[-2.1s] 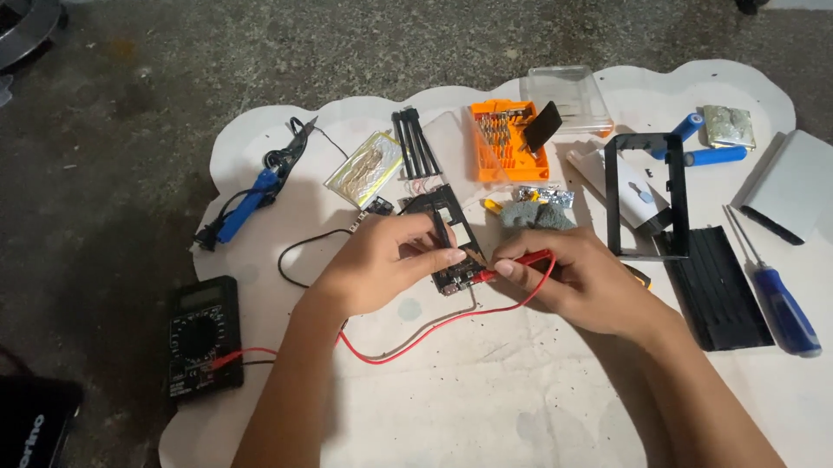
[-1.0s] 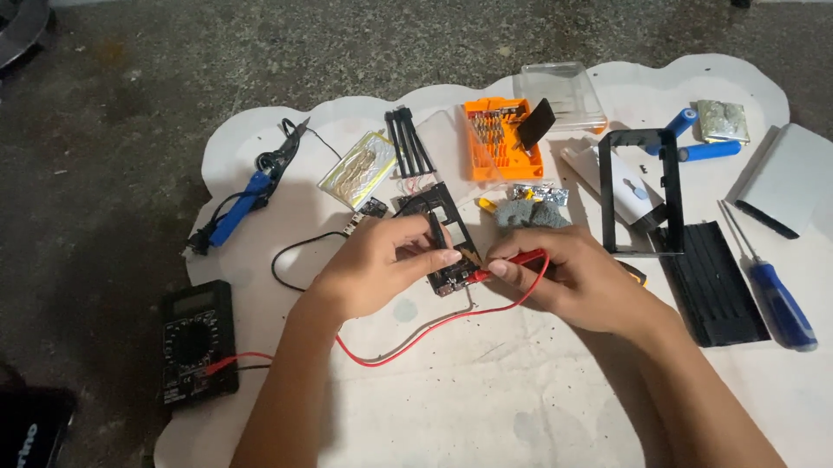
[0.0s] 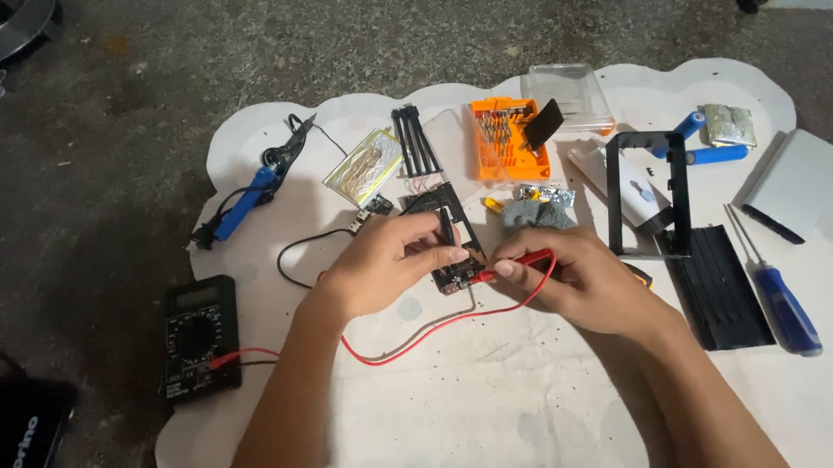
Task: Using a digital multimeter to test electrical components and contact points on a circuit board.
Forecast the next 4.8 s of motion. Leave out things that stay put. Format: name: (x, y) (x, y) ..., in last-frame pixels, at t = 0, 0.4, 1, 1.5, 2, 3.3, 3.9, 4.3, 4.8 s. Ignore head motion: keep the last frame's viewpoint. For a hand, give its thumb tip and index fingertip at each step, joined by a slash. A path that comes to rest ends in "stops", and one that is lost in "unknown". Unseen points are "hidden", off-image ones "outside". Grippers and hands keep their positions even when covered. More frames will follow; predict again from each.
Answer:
red multimeter probe: (515, 265) (519, 265) (516, 263) (517, 263) (516, 262) (512, 264) (512, 258) (498, 268) (496, 267)
right hand: (496, 265)/(490, 269) (497, 265)/(491, 272) (494, 268)/(489, 273) (496, 267)/(493, 274) (495, 263)/(489, 269) (490, 269)/(482, 265) (490, 261)/(487, 257) (478, 272)/(466, 271) (479, 271)/(471, 271)

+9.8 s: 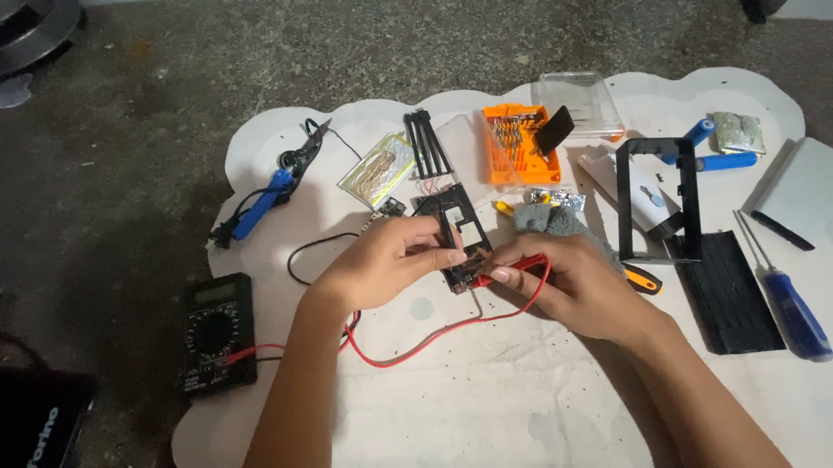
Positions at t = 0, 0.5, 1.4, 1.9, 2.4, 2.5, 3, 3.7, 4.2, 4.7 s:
red multimeter probe: (513, 269) (517, 266) (521, 264) (525, 261) (525, 261) (525, 261) (524, 259) (526, 257) (526, 260) (554, 250)
right hand: (494, 272)/(490, 271) (499, 271)/(490, 271) (504, 263)/(498, 270) (504, 260)/(501, 265) (502, 260)/(499, 263) (503, 262)/(499, 263) (505, 259)/(500, 263) (504, 258)/(501, 261) (504, 260)/(500, 262) (533, 252)/(531, 253)

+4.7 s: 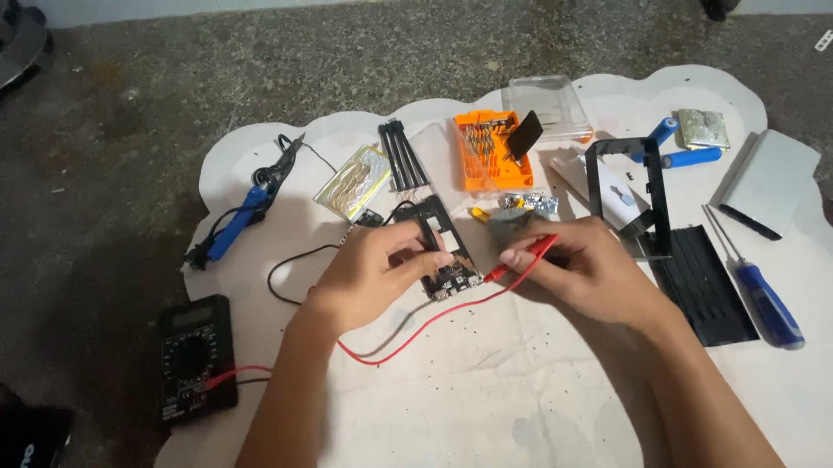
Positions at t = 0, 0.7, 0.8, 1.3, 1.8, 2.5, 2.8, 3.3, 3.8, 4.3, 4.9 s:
red multimeter probe: (523, 256) (521, 254) (521, 254) (522, 254) (522, 253) (520, 262) (515, 267) (516, 268) (502, 278) (492, 266) (489, 271)
black multimeter probe: (429, 238) (447, 237) (448, 237) (450, 238) (451, 237) (434, 220) (437, 223) (437, 227) (396, 205) (402, 228) (368, 221)
left hand: (439, 259)/(444, 252) (462, 257)/(465, 251) (462, 253)/(467, 246) (463, 254)/(468, 246) (465, 253)/(468, 246) (438, 230)/(443, 226) (447, 225)/(453, 224) (443, 236)/(446, 236) (414, 217)/(419, 218) (413, 246)/(414, 233) (386, 220)/(376, 217)
right hand: (503, 259)/(502, 260) (501, 257)/(499, 260) (501, 258)/(499, 262) (504, 258)/(501, 261) (505, 257)/(502, 260) (502, 264)/(500, 271) (496, 272)/(499, 275) (498, 269)/(499, 276) (490, 292)/(479, 293) (469, 285)/(461, 269) (462, 283)/(466, 271)

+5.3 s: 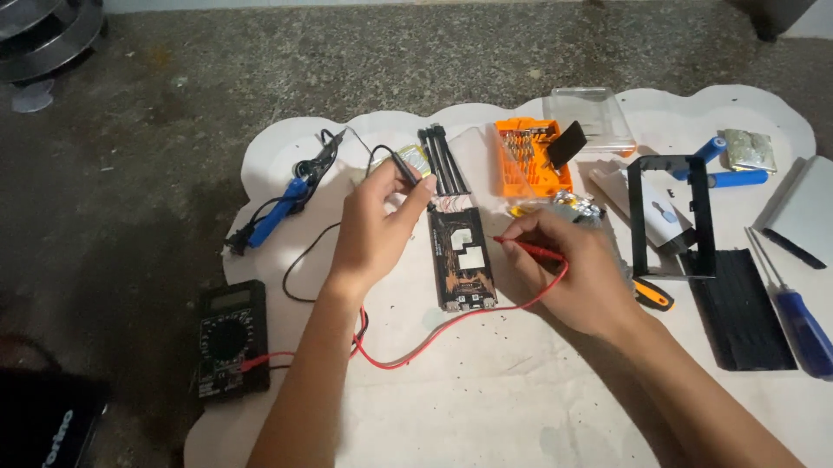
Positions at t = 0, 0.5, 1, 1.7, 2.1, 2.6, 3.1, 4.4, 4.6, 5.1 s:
red multimeter probe: (531, 248) (513, 254) (512, 264) (510, 260) (509, 260) (507, 259) (508, 259) (522, 246) (517, 251) (509, 257)
black multimeter probe: (407, 175) (416, 219) (424, 228) (421, 225) (420, 223) (419, 221) (420, 219) (400, 223) (404, 225) (421, 233)
left hand: (429, 176)/(424, 183) (441, 229)/(431, 226) (440, 239)/(436, 240) (441, 233)/(436, 236) (439, 231)/(434, 234) (437, 227)/(432, 232) (440, 224)/(434, 229) (420, 211)/(419, 230) (420, 206)/(422, 228) (444, 224)/(441, 239)
right hand: (508, 249)/(508, 236) (489, 262)/(486, 253) (488, 270)/(486, 267) (484, 266)/(482, 261) (485, 264)/(483, 261) (483, 265)/(483, 261) (484, 267)/(484, 263) (499, 251)/(493, 246) (490, 255)/(485, 249) (487, 261)/(482, 259)

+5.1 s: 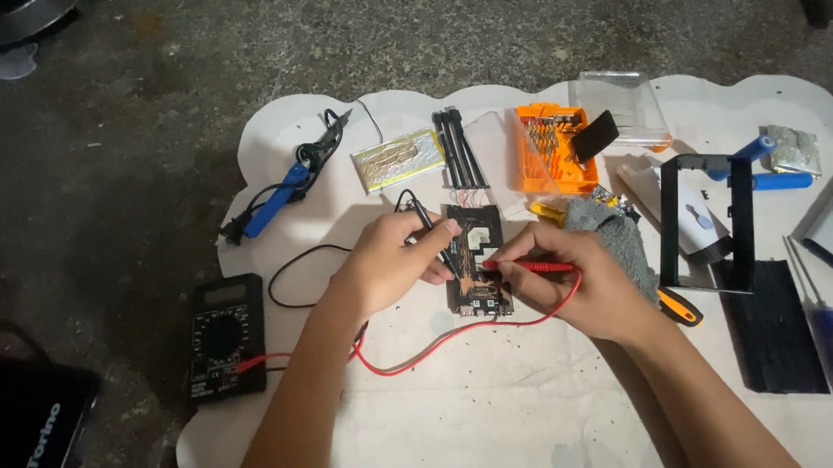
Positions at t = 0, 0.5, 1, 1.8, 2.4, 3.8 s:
right hand: (505, 270)/(500, 266) (504, 272)/(502, 267) (505, 271)/(504, 268) (499, 272)/(502, 267) (504, 266)/(508, 262) (512, 254)/(514, 247)

